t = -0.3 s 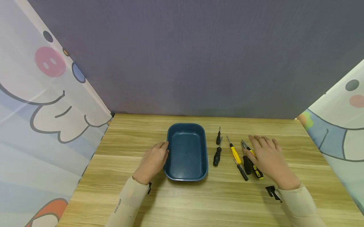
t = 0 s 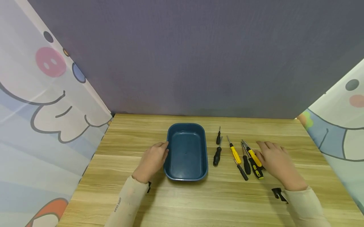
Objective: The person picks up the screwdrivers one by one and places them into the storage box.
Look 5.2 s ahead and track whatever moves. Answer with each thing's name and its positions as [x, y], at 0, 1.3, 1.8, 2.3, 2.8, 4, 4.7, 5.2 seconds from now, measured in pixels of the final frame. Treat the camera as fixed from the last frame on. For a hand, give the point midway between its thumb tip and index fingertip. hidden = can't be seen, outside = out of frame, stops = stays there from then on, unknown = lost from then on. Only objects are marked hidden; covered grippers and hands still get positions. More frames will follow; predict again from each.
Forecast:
small black screwdriver: hidden [258, 156] [258, 155] [258, 153] [256, 149] [210, 141] [185, 141] [180, 146]
right hand: [260, 150] [266, 165] [266, 165] [268, 164] [265, 161] [215, 150] [188, 151] [183, 154]

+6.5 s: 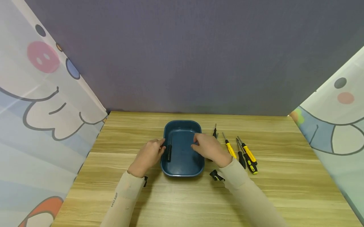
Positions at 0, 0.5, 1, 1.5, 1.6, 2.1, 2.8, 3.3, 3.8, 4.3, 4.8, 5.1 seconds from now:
yellow-handled screwdriver: [248, 151] [248, 151] [248, 151] [247, 151] [247, 151] [247, 150] [238, 144] [224, 139] [204, 137] [184, 138] [179, 148] [176, 150]
right hand: [192, 147] [225, 148] [249, 150] [250, 153] [250, 154] [251, 155] [241, 149] [227, 145] [205, 142] [185, 143] [177, 152] [175, 151]

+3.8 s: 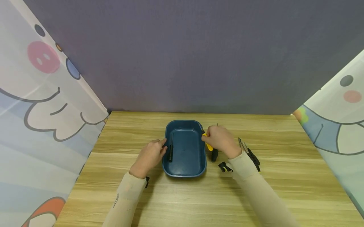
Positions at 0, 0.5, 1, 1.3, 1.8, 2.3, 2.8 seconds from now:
yellow-handled screwdriver: [206, 137] [186, 139] [181, 149] [178, 150] [176, 152] stops
right hand: [207, 142] [187, 144] [179, 152] [177, 152] [180, 149] [193, 144] [218, 143]

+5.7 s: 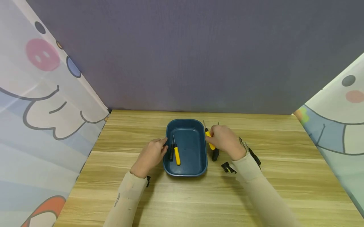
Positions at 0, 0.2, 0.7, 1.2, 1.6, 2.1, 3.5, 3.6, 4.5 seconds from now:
yellow-handled screwdriver: [209, 136] [201, 135] [188, 138] [183, 147] [180, 151] stops
thick black screwdriver: [216, 153] [216, 153] [216, 153] [216, 153] [216, 153] [216, 153] [217, 147] stops
right hand: [211, 142] [203, 141] [189, 144] [182, 151] [181, 151] [182, 149] [220, 151] stops

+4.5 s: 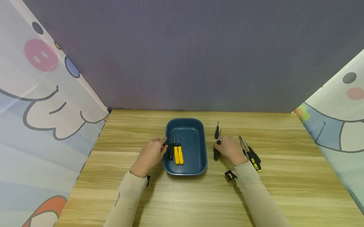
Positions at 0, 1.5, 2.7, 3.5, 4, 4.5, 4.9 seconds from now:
thick black screwdriver: [218, 146] [192, 135] [185, 150] stops
right hand: [220, 150] [192, 141] [187, 147] [196, 144] [212, 144] [242, 150] [254, 158]

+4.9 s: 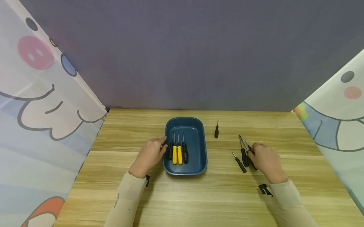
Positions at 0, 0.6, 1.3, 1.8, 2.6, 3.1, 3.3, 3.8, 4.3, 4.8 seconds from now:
large black and yellow screwdriver: [249, 151] [249, 152] [249, 152] [246, 150] [214, 139] [195, 139] [191, 140] [190, 147] [194, 149] [194, 149]
right hand: [254, 158] [255, 161] [254, 161] [251, 157] [216, 144] [195, 143] [190, 144] [188, 148] [190, 146] [198, 141]

